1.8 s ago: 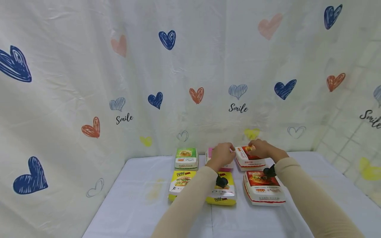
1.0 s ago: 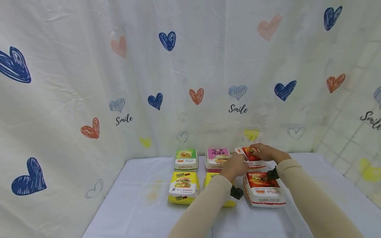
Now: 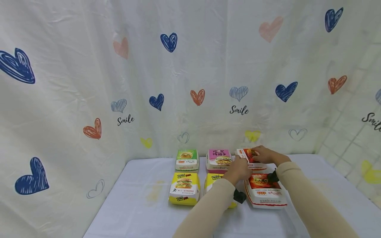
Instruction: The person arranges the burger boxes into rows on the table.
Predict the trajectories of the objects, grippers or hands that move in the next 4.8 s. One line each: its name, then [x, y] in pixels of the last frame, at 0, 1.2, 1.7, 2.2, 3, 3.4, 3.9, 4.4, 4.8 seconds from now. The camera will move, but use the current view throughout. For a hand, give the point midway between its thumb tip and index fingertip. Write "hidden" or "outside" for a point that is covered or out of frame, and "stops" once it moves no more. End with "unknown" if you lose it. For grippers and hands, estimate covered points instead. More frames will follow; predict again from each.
right hand: [257, 155] [262, 156] [264, 157] stops

